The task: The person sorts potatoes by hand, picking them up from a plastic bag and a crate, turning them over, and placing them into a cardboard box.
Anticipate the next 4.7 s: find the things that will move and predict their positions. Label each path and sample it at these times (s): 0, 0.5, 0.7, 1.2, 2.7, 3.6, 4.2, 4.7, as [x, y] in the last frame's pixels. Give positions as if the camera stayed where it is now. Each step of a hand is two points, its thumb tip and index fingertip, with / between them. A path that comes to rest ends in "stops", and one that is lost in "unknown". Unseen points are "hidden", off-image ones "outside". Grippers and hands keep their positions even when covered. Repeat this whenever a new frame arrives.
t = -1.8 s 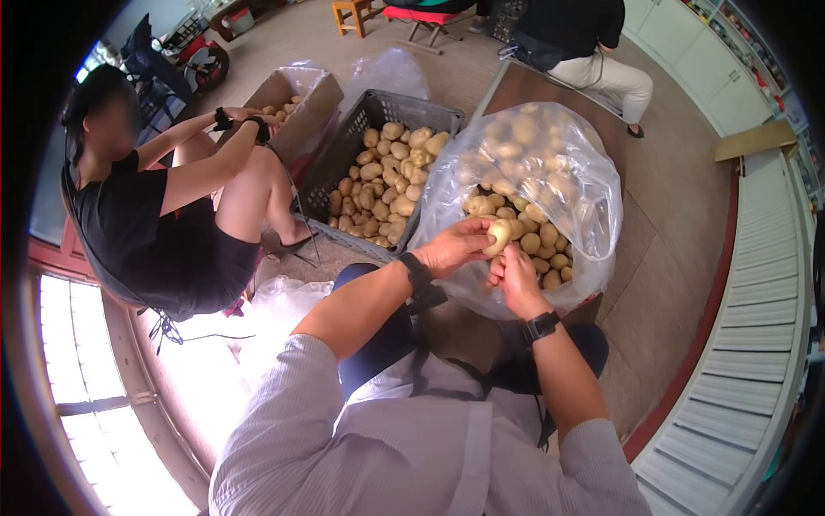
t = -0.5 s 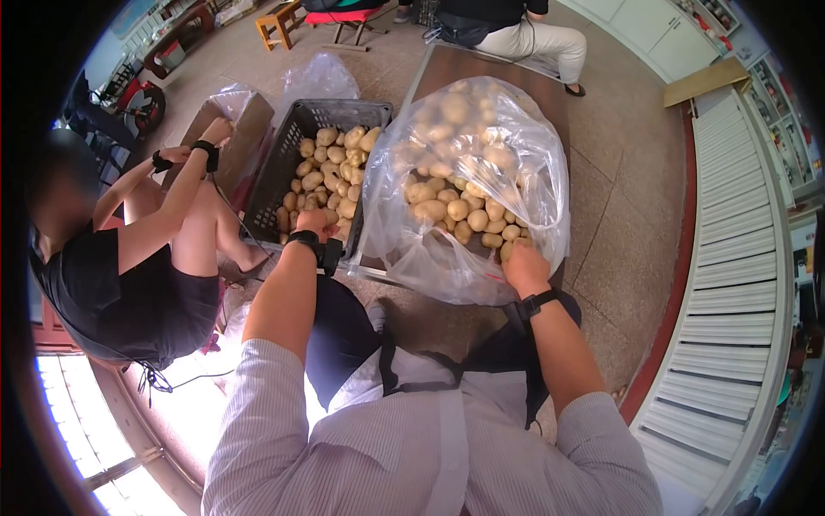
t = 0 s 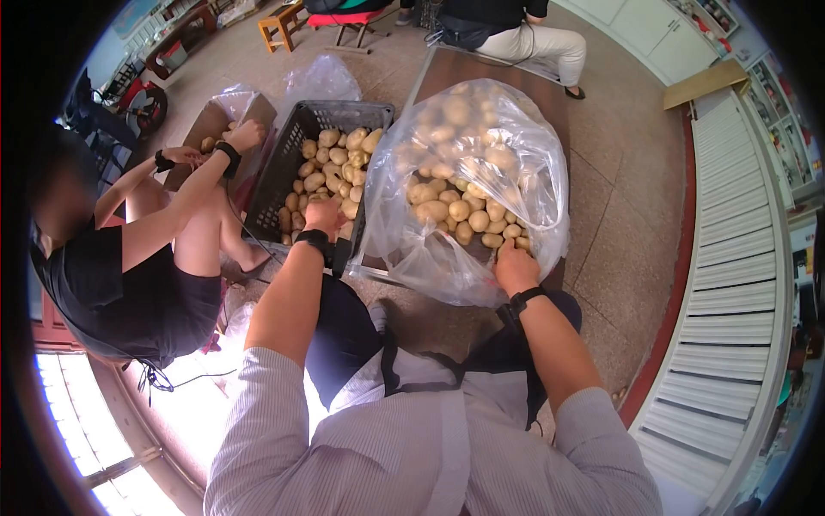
left hand: [341, 198]/[341, 196] [392, 203]/[394, 202] [395, 207]/[397, 206] [426, 226]/[431, 220] [353, 201]/[353, 201] [353, 205]/[355, 204] [434, 261]/[439, 256] [430, 265]/[429, 260]
right hand: [504, 257]/[510, 250] [502, 256]/[508, 252] [496, 250]/[507, 247] [496, 224]/[480, 239] [449, 259]/[456, 249] [438, 280]/[441, 278] [448, 278]/[446, 270] [457, 258]/[460, 254]

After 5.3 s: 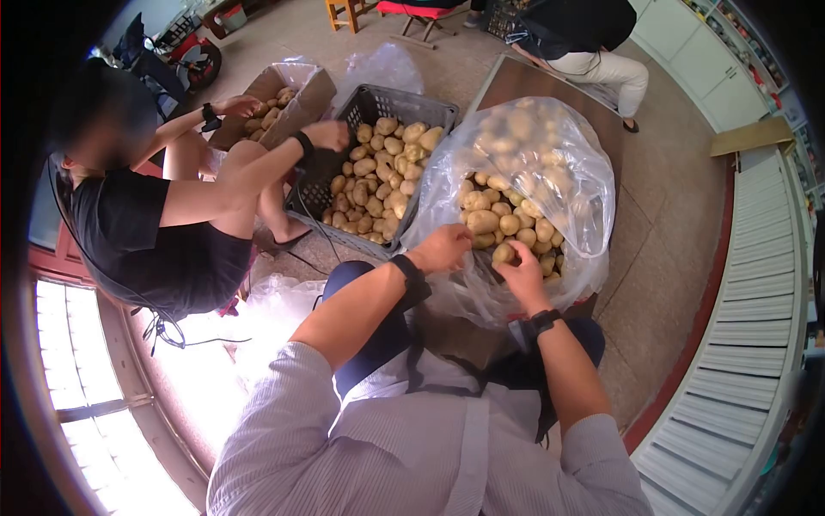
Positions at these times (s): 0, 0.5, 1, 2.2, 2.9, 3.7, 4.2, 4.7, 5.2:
round tan potato: [504, 255] [487, 243] [473, 227] hidden hidden hidden hidden hidden hidden
oval tan potato: hidden hidden hidden [510, 285] [514, 261] [488, 248] [477, 238] [404, 190] hidden
left hand: [471, 243]/[473, 243] [482, 240]/[484, 233] [476, 227]/[474, 217] [378, 215]/[370, 212] [448, 202]/[451, 204] [477, 250]/[485, 236] [477, 233]/[478, 225] [403, 181]/[403, 179] [391, 202]/[390, 204]
right hand: [498, 263]/[508, 243] [494, 254]/[490, 239] [497, 250]/[496, 243] [514, 293]/[516, 283] [519, 258]/[516, 256] [492, 259]/[491, 241] [491, 248]/[483, 248] [523, 250]/[529, 243] [524, 256]/[528, 234]

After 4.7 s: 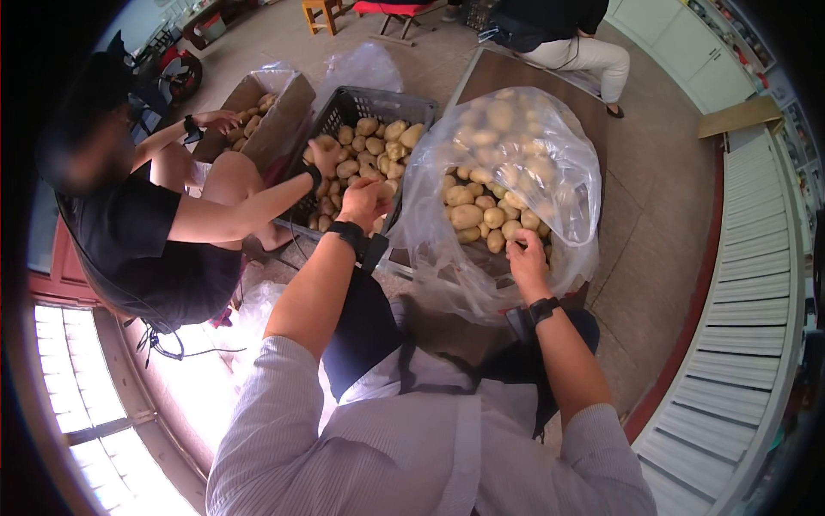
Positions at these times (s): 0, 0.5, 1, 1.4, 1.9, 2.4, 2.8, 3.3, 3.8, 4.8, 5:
small yellow potato: hidden hidden [504, 247] [500, 247] [480, 250] [464, 229] [439, 209] [383, 187] hidden hidden hidden
left hand: [383, 181]/[383, 178] [374, 202]/[374, 204] [384, 187]/[384, 187] [430, 199]/[431, 197] [467, 244]/[469, 228] [474, 230]/[470, 229] [449, 199]/[447, 207] [383, 185]/[381, 181] [364, 228]/[361, 222] [460, 235]/[462, 223] [472, 253]/[478, 233]
right hand: [508, 242]/[515, 235] [510, 248]/[513, 226] [509, 258]/[507, 237] [497, 253]/[504, 238] [492, 233]/[472, 249] [484, 238]/[472, 252] [484, 253]/[489, 241] [485, 263]/[488, 244] [484, 267]/[484, 249] [502, 244]/[490, 243] [495, 238]/[475, 248]

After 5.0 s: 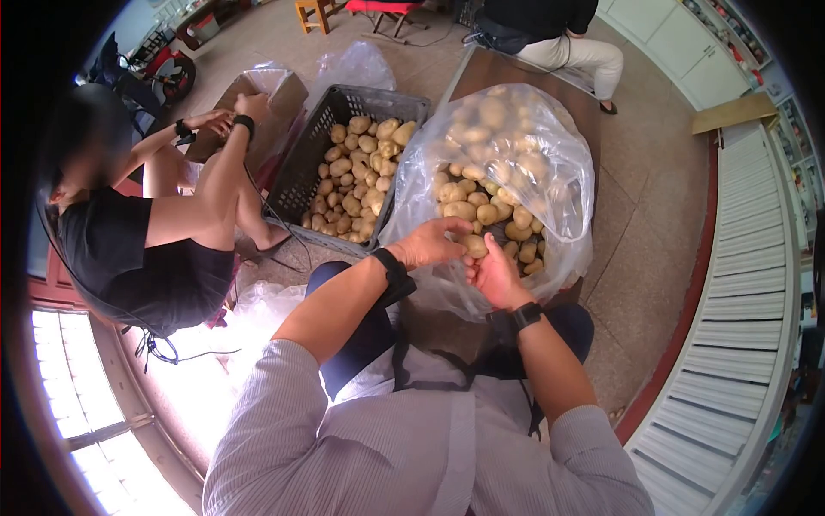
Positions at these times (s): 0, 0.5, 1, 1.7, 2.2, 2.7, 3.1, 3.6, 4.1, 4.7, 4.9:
oval yellow potato: [474, 245] [457, 235] [418, 196] [375, 192] hidden hidden hidden hidden hidden hidden hidden
elongated tan potato: hidden hidden hidden hidden hidden [519, 250] [487, 241] [465, 235] [417, 193] hidden hidden
left hand: [465, 250]/[470, 230] [465, 232]/[467, 228] [420, 187]/[423, 183] [373, 182]/[375, 180] [369, 220]/[362, 211] [378, 185]/[380, 182] [448, 217]/[450, 208] [467, 248]/[473, 230] [425, 193]/[424, 183] [377, 191]/[377, 183] [371, 196]/[370, 186]
right hand: [488, 234]/[468, 245] [487, 238]/[483, 247] [501, 261]/[505, 245] [519, 257]/[527, 247] [520, 260]/[520, 253] [514, 251]/[516, 241] [498, 240]/[492, 234] [482, 232]/[466, 248] [522, 259]/[529, 254] [522, 270]/[525, 262] [522, 269]/[524, 262]

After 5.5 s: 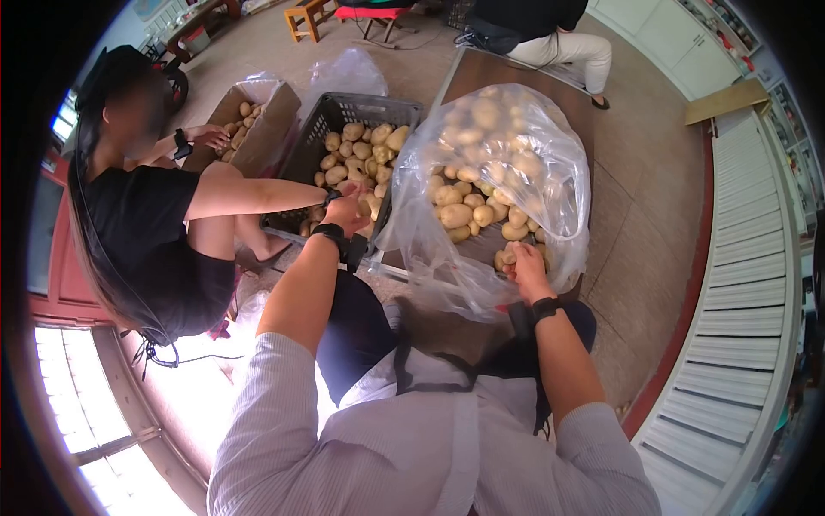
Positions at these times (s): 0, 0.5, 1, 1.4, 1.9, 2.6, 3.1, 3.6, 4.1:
small tan potato: [511, 255] [493, 246] [449, 249] [430, 217] hidden hidden hidden hidden hidden
small oval potato: [499, 261] hidden hidden hidden hidden [501, 250] [467, 242] [456, 234] hidden
left hand: [363, 212]/[365, 195] [427, 210]/[430, 211] [450, 235]/[454, 239] [429, 209]/[433, 205] [373, 196]/[368, 195] [406, 197]/[408, 195] [455, 243]/[458, 233] [452, 228]/[455, 222] [377, 180]/[376, 177]
right hand: [515, 243]/[509, 248] [502, 240]/[492, 238] [458, 251]/[460, 236] [494, 254]/[494, 239] [496, 266]/[496, 252] [495, 256]/[496, 242] [477, 230]/[465, 252] [471, 228]/[468, 245] [508, 228]/[517, 207]

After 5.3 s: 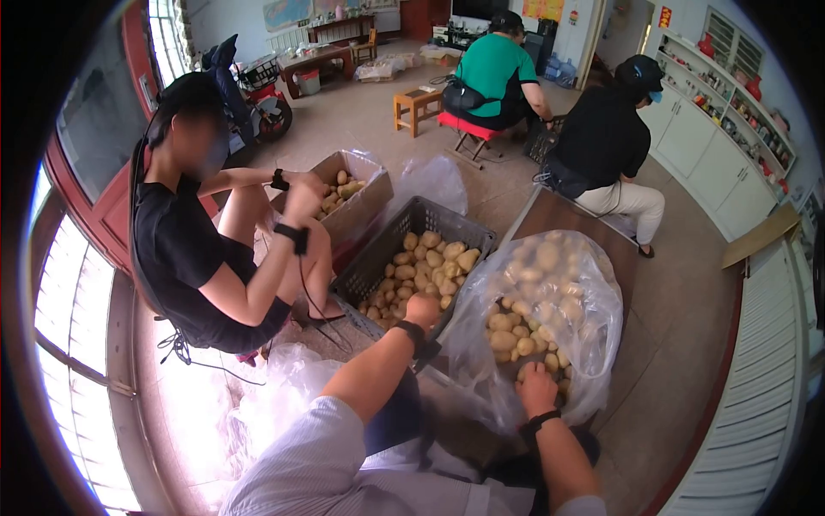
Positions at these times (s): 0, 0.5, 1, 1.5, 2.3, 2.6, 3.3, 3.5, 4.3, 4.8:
rounded tan potato: hidden hidden hidden [522, 363] [496, 341] [462, 307] hidden hidden hidden hidden
left hand: [432, 320]/[427, 314] [475, 321]/[476, 319] [481, 328]/[483, 329] [495, 348]/[498, 340] [503, 337]/[505, 332] [471, 303]/[472, 301] [422, 324]/[420, 328] [422, 321]/[421, 321] [492, 339]/[494, 335] [504, 365]/[512, 347]
right hand: [518, 385]/[530, 372] [518, 383]/[518, 375] [524, 380]/[529, 372] [528, 365]/[523, 354] [508, 353]/[498, 359] [524, 367]/[529, 364] [533, 388]/[540, 373] [531, 390]/[538, 371] [531, 361]/[514, 362] [524, 358]/[506, 363]

